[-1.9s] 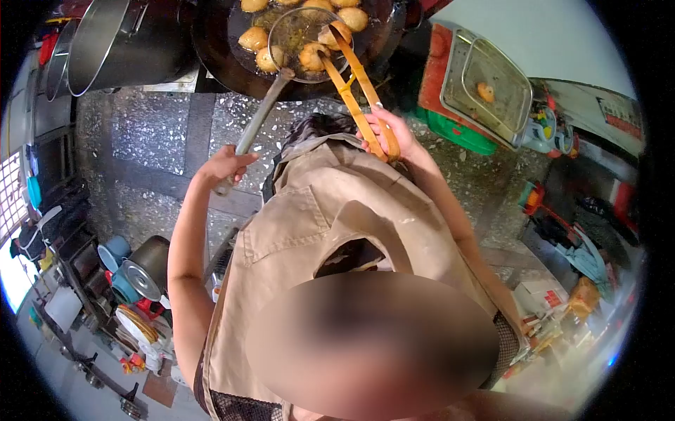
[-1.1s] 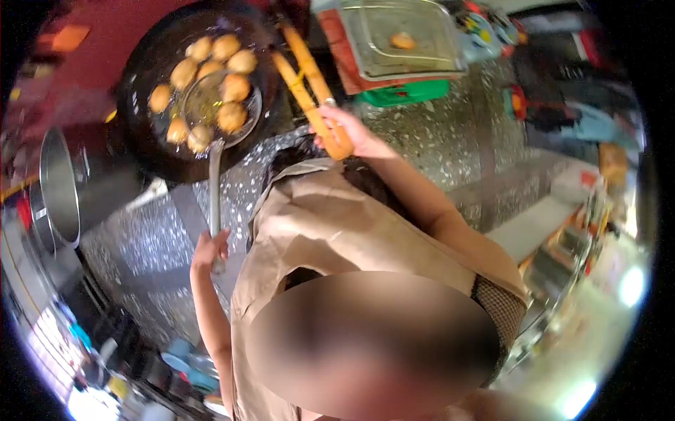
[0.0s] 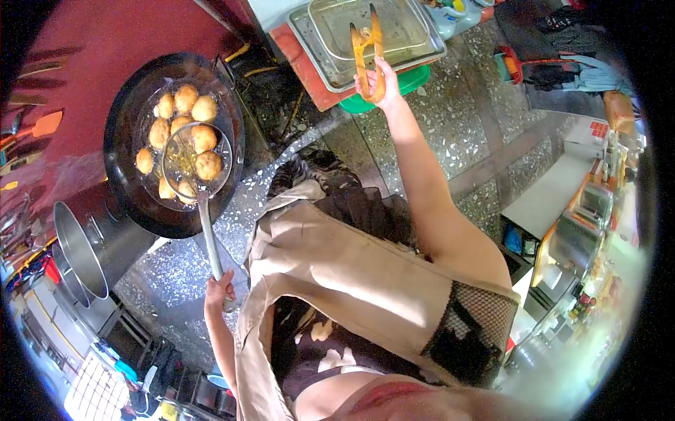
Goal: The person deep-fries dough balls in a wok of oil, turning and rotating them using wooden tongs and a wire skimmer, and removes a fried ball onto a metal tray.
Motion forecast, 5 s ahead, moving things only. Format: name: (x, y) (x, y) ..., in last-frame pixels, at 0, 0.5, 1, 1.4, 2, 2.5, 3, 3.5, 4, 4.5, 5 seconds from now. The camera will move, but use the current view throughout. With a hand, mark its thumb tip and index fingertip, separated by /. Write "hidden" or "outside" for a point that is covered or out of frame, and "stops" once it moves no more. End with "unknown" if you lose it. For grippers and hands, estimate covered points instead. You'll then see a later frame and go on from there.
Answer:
wooden tongs: (368, 57) (389, 75) (400, 73) (382, 74) (382, 74) (371, 70) (367, 71) (361, 64) (277, 82) (225, 152) (221, 209)
wire skimmer with metal handle: (204, 202) (203, 204) (202, 207) (195, 212) (194, 215) (190, 218) (188, 219) (187, 218) (186, 230) (181, 236) (180, 240)
small fried dough ball: (362, 38) (371, 36) (353, 48) stops
fried dough ball with dark spot: (202, 138) (203, 138) (201, 139) (193, 144) (191, 146) (185, 149) (184, 153) (182, 156) (174, 171) (166, 186) (163, 195)
golden fried dough ball: (208, 165) (207, 164) (205, 167) (198, 171) (195, 174) (190, 178) (188, 180) (188, 183) (183, 195) (175, 207) (173, 215)
left hand: (231, 271)/(229, 280) (231, 271)/(230, 282) (231, 270)/(229, 281) (224, 275)/(222, 285) (226, 278)/(223, 288) (223, 281)/(220, 288) (220, 280)/(220, 290) (224, 280)/(225, 295) (221, 281)/(221, 294) (214, 282)/(214, 294) (215, 282)/(215, 295)
right hand: (379, 58)/(359, 72) (388, 82)/(383, 91) (403, 76)/(391, 81) (387, 76)/(374, 83) (390, 78)/(373, 86) (375, 74)/(366, 83) (368, 80)/(361, 87) (369, 75)/(354, 81) (292, 96)/(273, 102) (237, 169)/(235, 164) (228, 216)/(241, 221)

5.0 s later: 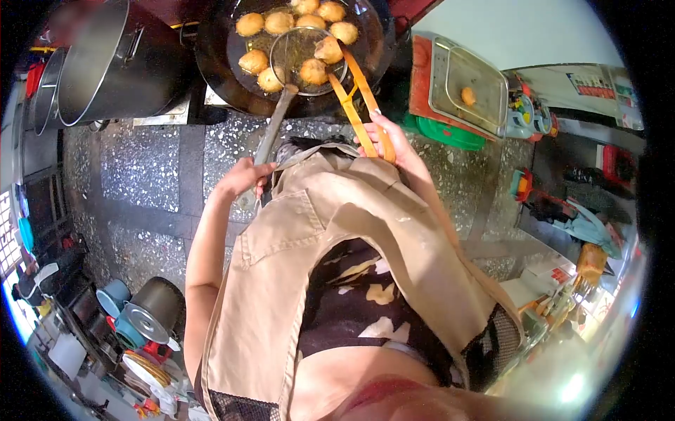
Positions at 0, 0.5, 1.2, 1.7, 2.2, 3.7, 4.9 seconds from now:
wooden tongs: (361, 105) (353, 102) (350, 93) (346, 90) stops
wire skimmer with metal handle: (286, 98) (280, 104) (283, 108) stops
fried dough ball with dark spot: (328, 49) (321, 49) (328, 57) (318, 57) (318, 62) (322, 66) (322, 61)
golden fried dough ball: (312, 72) (306, 73) (308, 81) (300, 81) (300, 86) stops
left hand: (276, 166)/(263, 180) (278, 169)/(269, 183) (283, 182)/(274, 188) (285, 183)/(280, 190) (285, 184)/(283, 191) (288, 182)/(281, 193) (289, 179)/(280, 187)
right hand: (372, 114)/(359, 129) (368, 117)/(357, 129) (363, 132)/(383, 99) (370, 111)/(380, 99) (370, 109)/(379, 93) (377, 113)/(379, 95) (368, 123)/(378, 98)

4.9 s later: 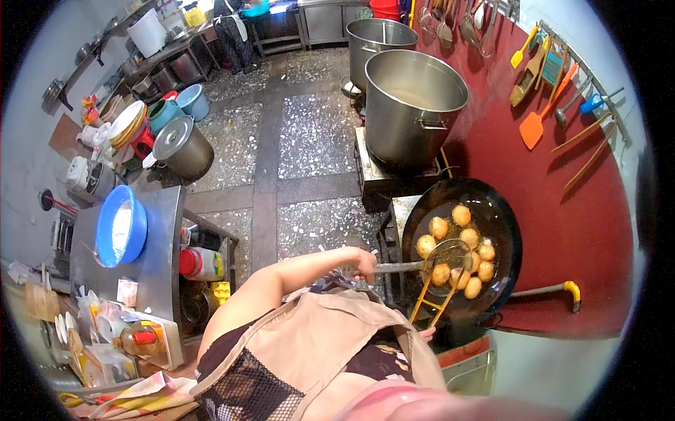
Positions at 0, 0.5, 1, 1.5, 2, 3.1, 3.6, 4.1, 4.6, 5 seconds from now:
wooden tongs: (435, 302) (434, 301) (433, 303) (440, 310) (433, 313) (447, 311) (450, 312) (455, 307) (425, 318) (429, 303)
right hand: (411, 329)/(433, 328) (410, 327)/(434, 326) (408, 329)/(435, 325) (416, 329)/(429, 325) (432, 332)/(415, 319) (421, 329)/(441, 338) (432, 325)/(443, 332) (435, 322)/(448, 329) (429, 325)/(410, 322) (421, 307)/(410, 312)

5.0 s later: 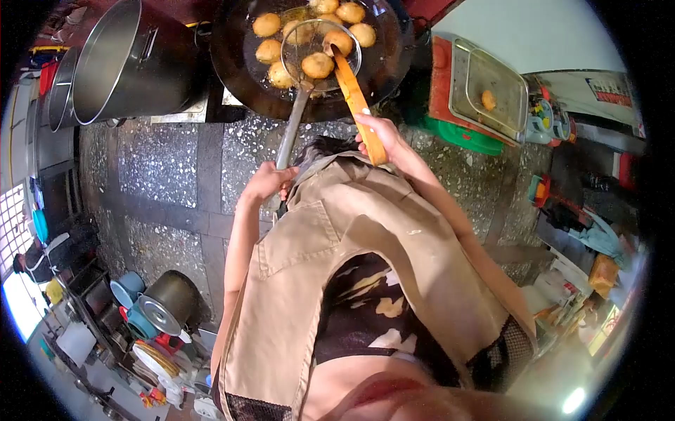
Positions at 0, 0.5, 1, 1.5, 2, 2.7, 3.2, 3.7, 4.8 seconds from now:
wooden tongs: (355, 103) (346, 105) (340, 94) (354, 102) (389, 83) (381, 85) (380, 87) (391, 94) (384, 83)
fried dough ball with dark spot: (337, 43) (332, 43) (321, 51) (320, 49) (309, 56) (312, 55) (326, 57) stops
golden fried dough ball: (316, 65) (308, 60) (310, 65) (311, 65) (353, 68) (347, 77) stops
left hand: (298, 170)/(291, 180) (300, 168)/(290, 181) (300, 168)/(289, 183) (301, 166)/(293, 181) (302, 166)/(297, 178) (302, 168)/(299, 175) (296, 165)/(288, 176) (292, 166)/(278, 177) (295, 168)/(284, 178)
right hand: (357, 118)/(358, 130) (346, 116)/(347, 127) (358, 134)/(373, 111) (366, 132)/(365, 119) (430, 103)/(420, 79) (413, 108)/(417, 86) (409, 112)/(413, 90) (423, 120)/(426, 91) (383, 110)/(384, 107)

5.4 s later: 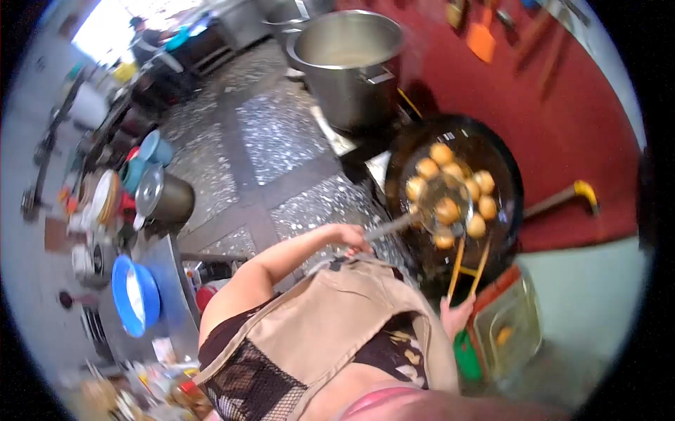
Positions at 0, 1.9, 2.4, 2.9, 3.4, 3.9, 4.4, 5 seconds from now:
wooden tongs: (466, 276) hidden hidden hidden (467, 269) (461, 272) (442, 264) (441, 258)
left hand: (372, 252)/(358, 252) (375, 243)/(368, 255) (375, 241)/(375, 258) (378, 245)/(374, 261) stops

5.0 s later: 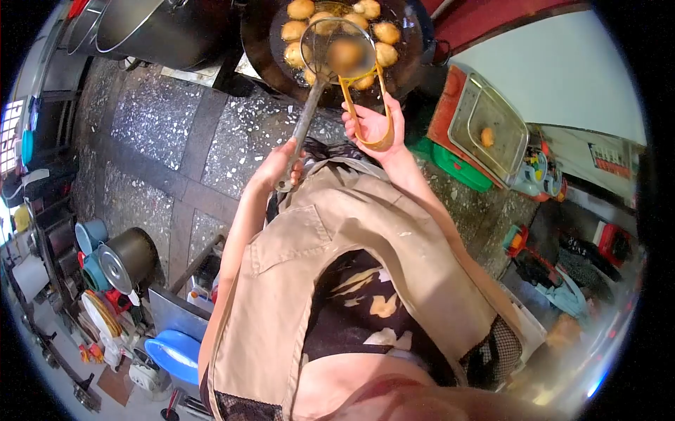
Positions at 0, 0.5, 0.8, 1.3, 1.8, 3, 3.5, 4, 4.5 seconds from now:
wooden tongs: (366, 100) (357, 88) (359, 86) (353, 82) (357, 86) (360, 89) (368, 93) (362, 84) (358, 78)
right hand: (390, 94)/(349, 107) (382, 81)/(338, 91) (384, 81)/(339, 90) (378, 77)/(335, 87) (386, 83)/(342, 93) (384, 92)/(347, 102) (379, 136)/(401, 107) (379, 130)/(393, 101) (373, 122)/(389, 93)

